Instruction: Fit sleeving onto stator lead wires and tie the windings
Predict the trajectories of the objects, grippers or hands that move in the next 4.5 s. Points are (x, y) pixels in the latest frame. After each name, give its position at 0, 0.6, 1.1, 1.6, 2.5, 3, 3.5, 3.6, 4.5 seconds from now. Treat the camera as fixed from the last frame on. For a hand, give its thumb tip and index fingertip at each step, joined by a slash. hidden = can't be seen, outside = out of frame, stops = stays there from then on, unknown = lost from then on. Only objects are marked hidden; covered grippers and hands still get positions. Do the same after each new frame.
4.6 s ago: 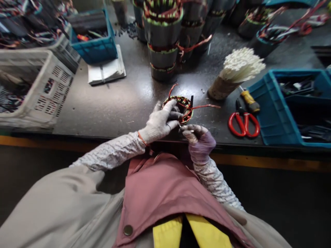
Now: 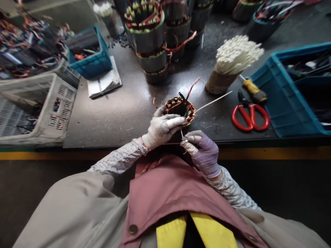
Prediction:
white cable tie: (213, 102) (214, 101) (215, 101) (217, 97) (200, 95) (202, 84) (200, 76) stops
white cable tie: (182, 134) (186, 132) (187, 140) (194, 137) (204, 133) (214, 120) (223, 107) stops
white cable tie: hidden hidden hidden hidden hidden hidden hidden (191, 134) (186, 139)
left hand: (182, 126)/(185, 121) (182, 127)/(186, 127) (183, 125)/(190, 118) (170, 128)/(180, 117) (163, 123)/(172, 121) (168, 125)/(176, 122) (176, 125)/(182, 119) stops
right hand: (183, 142)/(185, 142) (182, 133)/(183, 135) (186, 148)/(190, 151) (206, 118)/(203, 110) (233, 68)/(237, 68) unknown

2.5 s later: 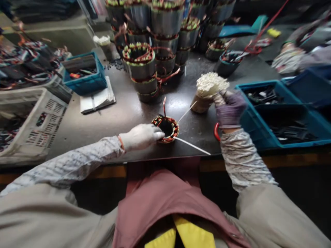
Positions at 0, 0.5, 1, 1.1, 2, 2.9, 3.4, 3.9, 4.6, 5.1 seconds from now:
wound stator with lead wires: (165, 129) (168, 127) (171, 125) (171, 124) (171, 124) (171, 125) (170, 125) (170, 125) (170, 125) (169, 129)
red-handled scissors: (217, 131) (217, 131) (217, 131) (217, 131) (217, 131) (217, 131) (217, 131) (217, 131) (217, 131) (200, 152)
white cable tie: (187, 112) (188, 104) (186, 98) (186, 97) (185, 97) (186, 97) (185, 98) stops
white cable tie: (193, 146) (201, 134) (206, 123) (206, 122) (206, 122) (206, 122) (206, 124) (206, 123) (205, 126) (204, 128)
white cable tie: hidden hidden hidden (181, 148) (177, 153) (173, 146) (173, 143) (175, 138) (181, 144) (184, 148)
left hand: (156, 138)/(164, 135) (160, 139)/(167, 136) (168, 139)/(173, 133) (168, 139)/(173, 133) (169, 138)/(172, 133) (167, 138)/(174, 126) (172, 136)/(175, 136) (172, 137)/(176, 136) (169, 141)/(173, 134) (168, 143)/(171, 133)

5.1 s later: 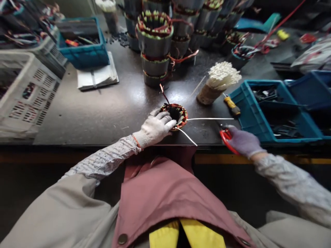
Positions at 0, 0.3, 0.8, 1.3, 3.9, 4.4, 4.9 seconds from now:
wound stator with lead wires: (174, 117) (173, 117) (173, 118) (171, 119) hidden (120, 91) (120, 91)
wound stator with lead wires: (155, 34) (155, 34) (155, 34) (155, 34) (173, 59) (173, 115) (173, 113)
red-handled scissors: (207, 140) (196, 149) (199, 146) (203, 140) (212, 121) stops
white cable tie: (197, 88) (195, 88) (194, 89) (193, 95) hidden hidden hidden
white cable tie: hidden hidden hidden hidden hidden (211, 115) (185, 138)
left hand: (171, 131)/(175, 122) (170, 132)/(175, 123) (170, 133)/(174, 123) (167, 132)/(172, 124) (168, 86)/(176, 40) (163, 129)/(172, 115) (172, 126)/(170, 120)

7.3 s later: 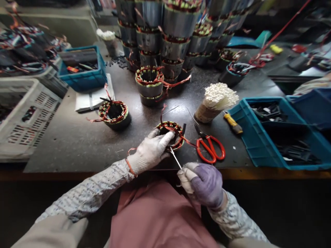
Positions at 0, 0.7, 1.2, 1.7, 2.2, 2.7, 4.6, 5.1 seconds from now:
wound stator with lead wires: (170, 136) (173, 136) (169, 135) (171, 135) (173, 138) (173, 139) hidden (175, 141)
white cable tie: (176, 159) (185, 165) (196, 157) (200, 163) (208, 155) (206, 155) hidden (215, 150)
white cable tie: hidden hidden hidden hidden hidden (210, 163) hidden (178, 161)
left hand: (170, 151)/(175, 135) (158, 151)/(164, 139) (157, 140)/(164, 143) (156, 139)/(166, 142) (164, 148)/(169, 145) (162, 147)/(170, 149) unknown
right hand: (178, 163)/(179, 167) (180, 152)/(178, 138) (199, 133)/(195, 126) (214, 102)/(214, 103) (254, 83)/(251, 90) (253, 185)/(251, 182) unknown

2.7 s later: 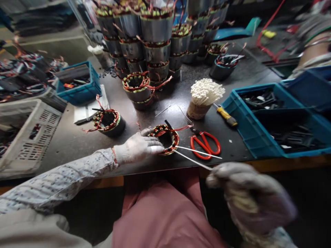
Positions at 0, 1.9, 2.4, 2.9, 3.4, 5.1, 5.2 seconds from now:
white cable tie: (199, 152) hidden (204, 147) (203, 145) (203, 146) (197, 121) (197, 120)
white cable tie: (193, 161) hidden (169, 162) (169, 158) (174, 166) (201, 152) (200, 150)
white cable tie: hidden hidden hidden hidden hidden (234, 75) (227, 86)

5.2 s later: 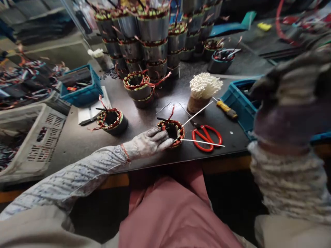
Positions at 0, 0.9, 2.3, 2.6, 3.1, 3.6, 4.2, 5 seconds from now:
red-handled scissors: (205, 135) (205, 135) (205, 135) (205, 135) (205, 135) (205, 135) (203, 136) (199, 165)
white cable tie: (198, 113) (205, 122) (206, 123) (207, 124) (207, 123) (188, 107) (195, 107) (181, 115)
white cable tie: (203, 143) (205, 122) (206, 123) (207, 124) (207, 123) (208, 126) (210, 133) (203, 132)
white cable tie: (224, 77) (183, 156) (181, 146) (181, 146) (181, 144) (184, 151) (188, 161) (188, 163)
left hand: (161, 145)/(172, 143) (170, 142)/(179, 132) (176, 141)/(180, 143) (176, 141)/(179, 142) (176, 141)/(179, 142) (176, 145)/(181, 144) (172, 150)/(177, 138) (172, 154)/(174, 143)

